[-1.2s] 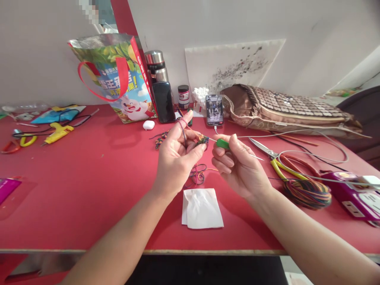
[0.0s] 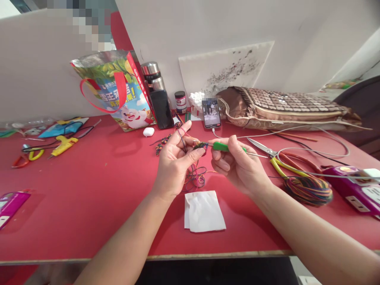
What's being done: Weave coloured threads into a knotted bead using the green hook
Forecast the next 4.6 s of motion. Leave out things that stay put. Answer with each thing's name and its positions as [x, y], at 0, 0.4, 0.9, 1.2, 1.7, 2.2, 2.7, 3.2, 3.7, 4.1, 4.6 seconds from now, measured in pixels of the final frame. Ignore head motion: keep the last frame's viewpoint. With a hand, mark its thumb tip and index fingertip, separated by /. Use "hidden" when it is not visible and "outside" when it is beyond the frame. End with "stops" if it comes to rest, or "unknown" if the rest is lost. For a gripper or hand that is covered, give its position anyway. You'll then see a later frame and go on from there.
multicoloured knotted bead with trailing threads: [202, 147] [202, 146] [205, 149] [206, 150] [202, 152] [198, 151] [199, 153] [202, 152] [210, 152] [208, 153] [207, 153]
left hand: [208, 148]/[193, 123] [208, 147]/[191, 122] [210, 150]/[196, 121] [207, 148]/[199, 120] [201, 146]/[200, 124] [196, 143]/[200, 127] [199, 144]/[200, 153] [200, 144]/[204, 129] [208, 147]/[196, 117] [210, 148]/[197, 121] [211, 149]/[187, 117]
right hand: [226, 134]/[213, 148] [230, 129]/[214, 147] [229, 133]/[216, 148] [229, 136]/[218, 145] [226, 137]/[215, 146] [223, 138]/[214, 147] [222, 141]/[215, 147] [222, 139]/[216, 147] [223, 135]/[214, 144] [219, 141]/[210, 148] [217, 143]/[209, 147]

